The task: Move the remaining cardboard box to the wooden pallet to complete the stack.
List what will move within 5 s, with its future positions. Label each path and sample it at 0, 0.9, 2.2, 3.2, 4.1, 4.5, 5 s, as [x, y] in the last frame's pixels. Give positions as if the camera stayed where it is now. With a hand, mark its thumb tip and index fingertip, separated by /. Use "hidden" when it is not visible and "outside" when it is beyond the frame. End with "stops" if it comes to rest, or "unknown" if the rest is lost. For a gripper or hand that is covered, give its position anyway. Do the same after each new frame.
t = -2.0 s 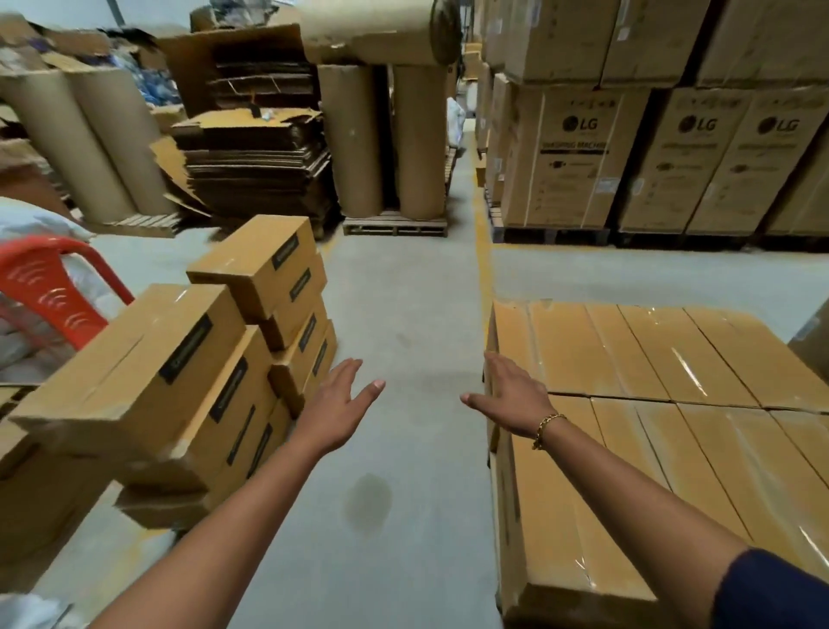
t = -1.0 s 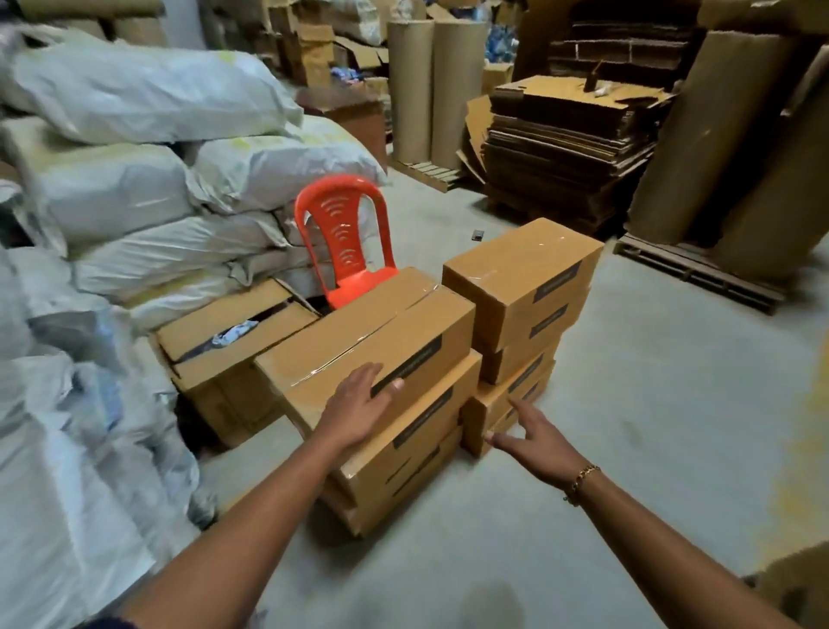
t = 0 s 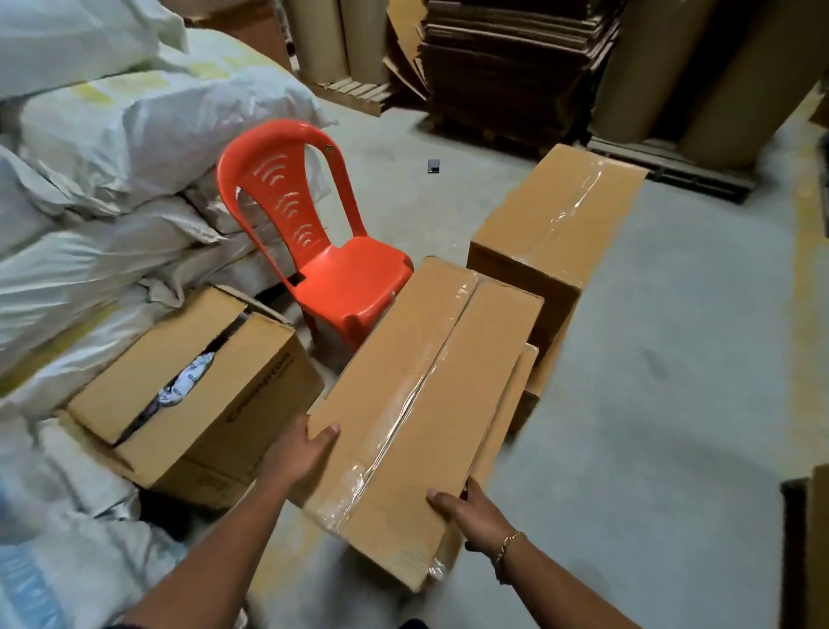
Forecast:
taped brown cardboard box with black label: [417, 409] [606, 528] outside outside outside outside outside
left hand: [338, 422]/[310, 417] [582, 613]/[511, 556] outside outside outside outside outside
right hand: [429, 490]/[448, 473] outside outside outside outside outside outside

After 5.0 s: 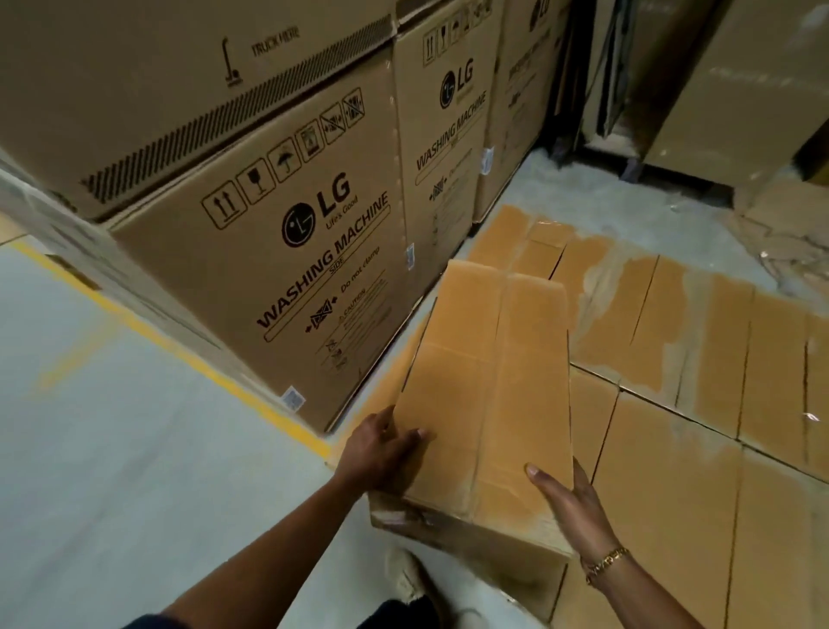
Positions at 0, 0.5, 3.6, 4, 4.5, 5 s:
taped brown cardboard box with black label: [486, 402] [440, 359] [419, 381] [413, 377] [400, 392] [400, 392]
left hand: [432, 426]/[408, 414] [381, 384]/[372, 382] [344, 430]/[353, 434] [332, 392]/[336, 422] [323, 433]/[320, 401] [433, 515]/[438, 448]
right hand: [527, 465]/[570, 449] [467, 417]/[507, 414] [418, 515]/[408, 513] [440, 486]/[427, 498] [398, 517]/[438, 491] outside/[555, 593]

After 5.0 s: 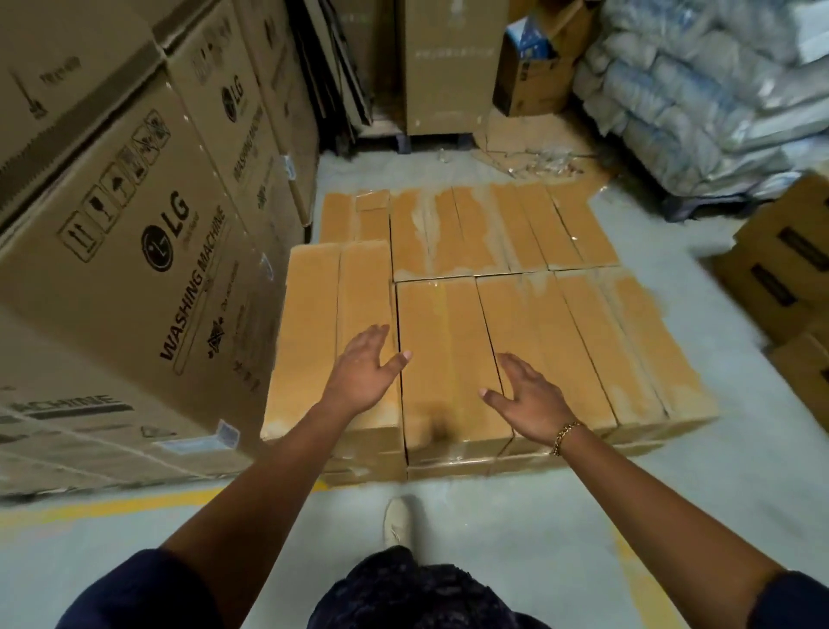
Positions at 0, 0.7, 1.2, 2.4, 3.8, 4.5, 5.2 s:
left hand: [407, 350]/[386, 322] [697, 289]/[691, 263] outside outside outside outside outside
right hand: [481, 386]/[497, 349] [762, 332]/[791, 318] outside outside outside outside outside

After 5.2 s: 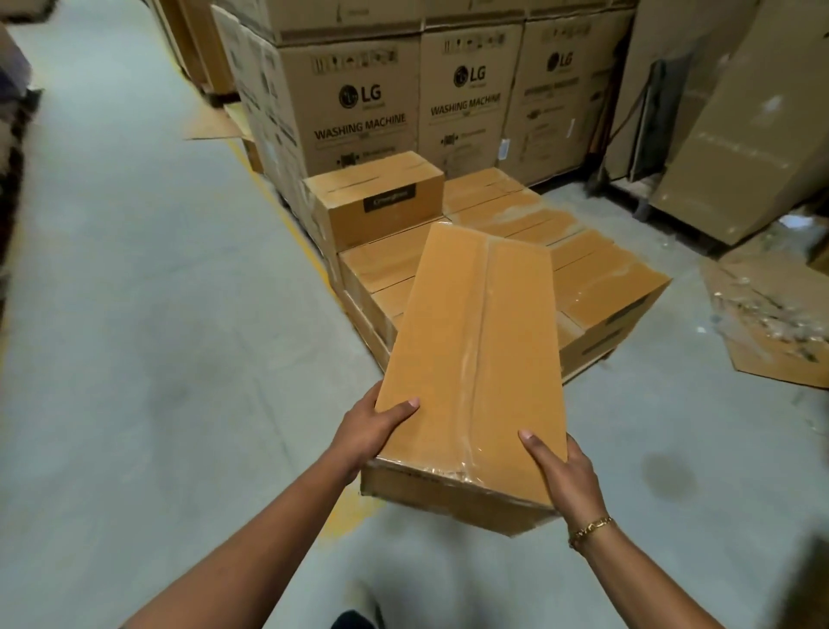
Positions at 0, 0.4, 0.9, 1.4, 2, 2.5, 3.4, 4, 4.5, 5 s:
taped brown cardboard box with black label: [475, 363] [412, 285] [391, 234] [393, 207] [374, 202] [366, 201] [378, 195] [385, 188] [384, 186] [382, 181]
left hand: [418, 398]/[405, 382] [361, 293]/[355, 289] [347, 228]/[345, 230] [357, 199]/[355, 205] [336, 195]/[340, 208] [316, 217]/[328, 212] [312, 225]/[336, 206] [332, 218]/[351, 198] stops
right hand: [526, 430]/[540, 425] [438, 318]/[457, 331] [402, 247]/[426, 273] [395, 214]/[416, 241] [361, 224]/[380, 242] [335, 231]/[359, 243] [335, 248]/[376, 239] [351, 244]/[389, 234] stops

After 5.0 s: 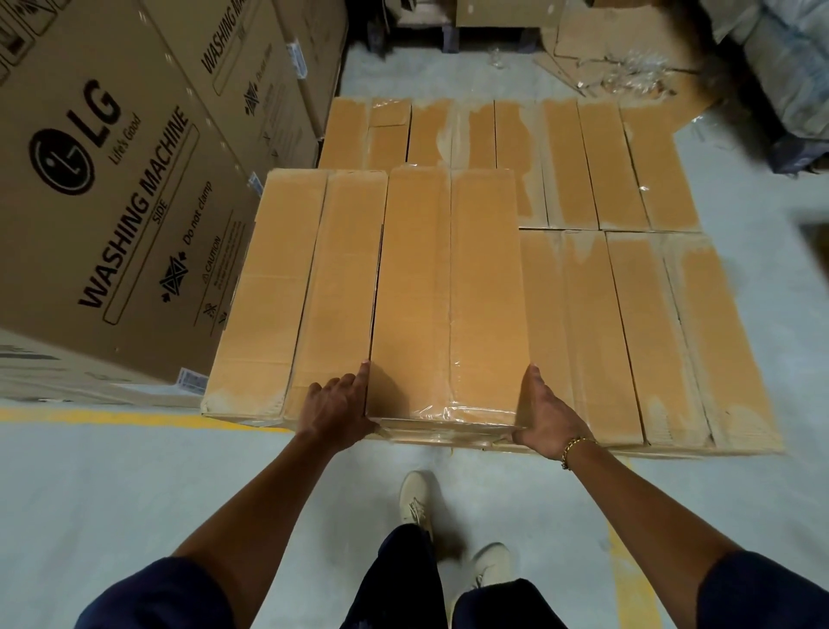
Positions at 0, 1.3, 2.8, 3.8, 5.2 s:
taped brown cardboard box with black label: [449, 296] [432, 299] stops
left hand: [382, 422]/[363, 355] outside outside outside outside
right hand: [507, 440]/[532, 362] outside outside outside outside

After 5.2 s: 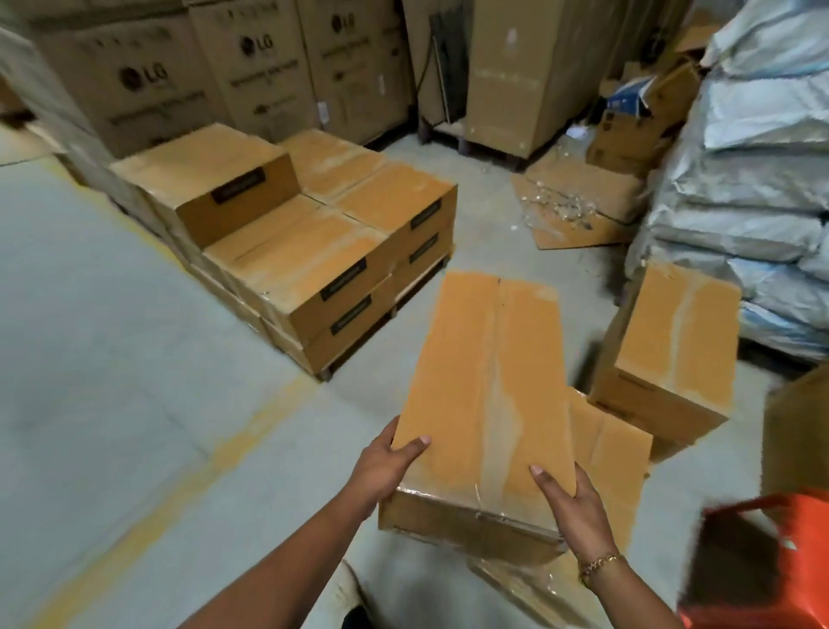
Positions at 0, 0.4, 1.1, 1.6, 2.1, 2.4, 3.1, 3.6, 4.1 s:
taped brown cardboard box with black label: [490, 409] [370, 329] [280, 242] [259, 222] [249, 215] [252, 213] [253, 226] [252, 226] [265, 218]
left hand: [429, 431]/[414, 414] [281, 334]/[278, 331] [204, 225]/[203, 229] [181, 192]/[182, 203] [172, 170]/[182, 183] [178, 173]/[188, 181] [162, 212]/[172, 205] [143, 232]/[175, 209] [161, 222]/[188, 204]
right hand: [538, 466]/[557, 456] [367, 347]/[412, 348] [278, 233]/[299, 241] [233, 194]/[271, 219] [216, 190]/[253, 208] [218, 195]/[249, 209] [197, 223]/[221, 240] [173, 244]/[215, 231] [196, 237]/[233, 222]

